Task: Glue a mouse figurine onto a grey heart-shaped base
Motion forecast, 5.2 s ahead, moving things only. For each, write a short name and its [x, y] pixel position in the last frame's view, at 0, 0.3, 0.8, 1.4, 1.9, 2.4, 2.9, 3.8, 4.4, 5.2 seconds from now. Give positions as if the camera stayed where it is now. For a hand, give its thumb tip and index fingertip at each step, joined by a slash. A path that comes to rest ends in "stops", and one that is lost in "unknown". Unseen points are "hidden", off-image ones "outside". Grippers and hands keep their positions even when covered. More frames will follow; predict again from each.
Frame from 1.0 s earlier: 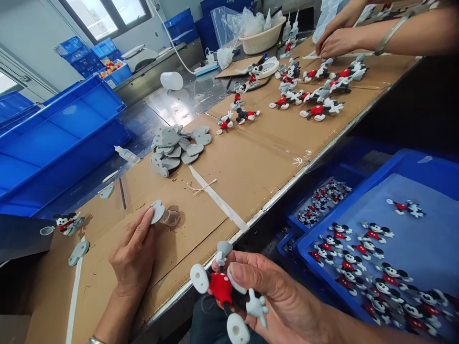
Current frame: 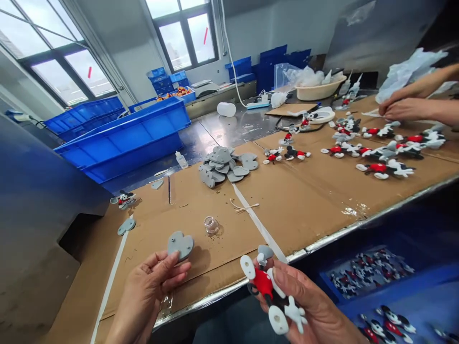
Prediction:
mouse figurine with red shorts: [264, 283] [252, 270] [245, 270] [218, 265] [185, 252] [157, 265] [158, 262] [179, 252] [185, 250] [187, 250]
grey heart-shaped base: [180, 246] [190, 259] [184, 264] [186, 260] stops
left hand: [180, 253]/[180, 252] [188, 262]/[187, 268] [183, 250]/[188, 254] [165, 237]/[171, 238] [161, 315]/[162, 302] [153, 261]/[158, 251] [163, 265]/[168, 266] [173, 258]/[175, 255] [172, 257]/[178, 252] [175, 255]/[180, 250]
right hand: [271, 265]/[260, 260] [255, 258]/[250, 250] [242, 261]/[243, 252] [211, 262]/[221, 248] [177, 256]/[189, 238] [146, 274]/[162, 255] [138, 279]/[157, 256] [185, 261]/[182, 254] [191, 253]/[186, 248] [190, 256]/[189, 255]

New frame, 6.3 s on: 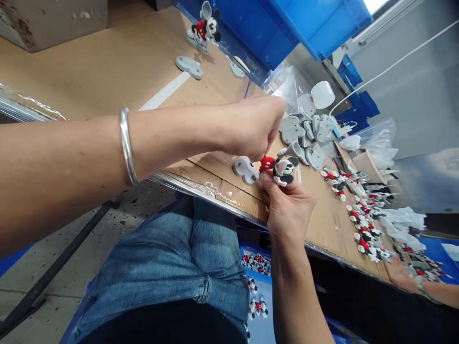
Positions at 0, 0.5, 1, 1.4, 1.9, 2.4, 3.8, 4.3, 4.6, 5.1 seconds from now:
mouse figurine with red shorts: [273, 167] [271, 167] [268, 166] [269, 167] [263, 166] [264, 164] [253, 167] [256, 168] [259, 166] [256, 163]
right hand: [261, 174]/[264, 169] [260, 175]/[263, 169] [262, 173]/[261, 175] [265, 173]/[262, 183] [263, 173]/[260, 179] [263, 174]/[261, 178] [261, 180]/[257, 174] [259, 178]/[257, 176] [256, 174]/[259, 183] [253, 172]/[252, 170]

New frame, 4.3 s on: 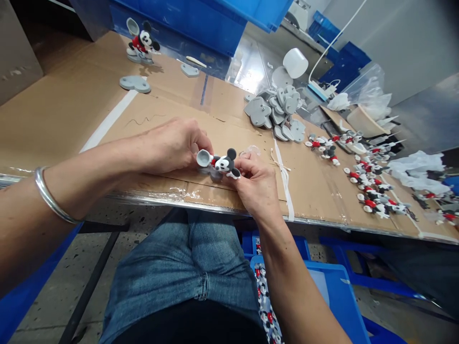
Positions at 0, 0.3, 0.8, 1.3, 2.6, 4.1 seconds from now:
mouse figurine with red shorts: [219, 163] [221, 161] [217, 159] [217, 158] [213, 154] [221, 159]

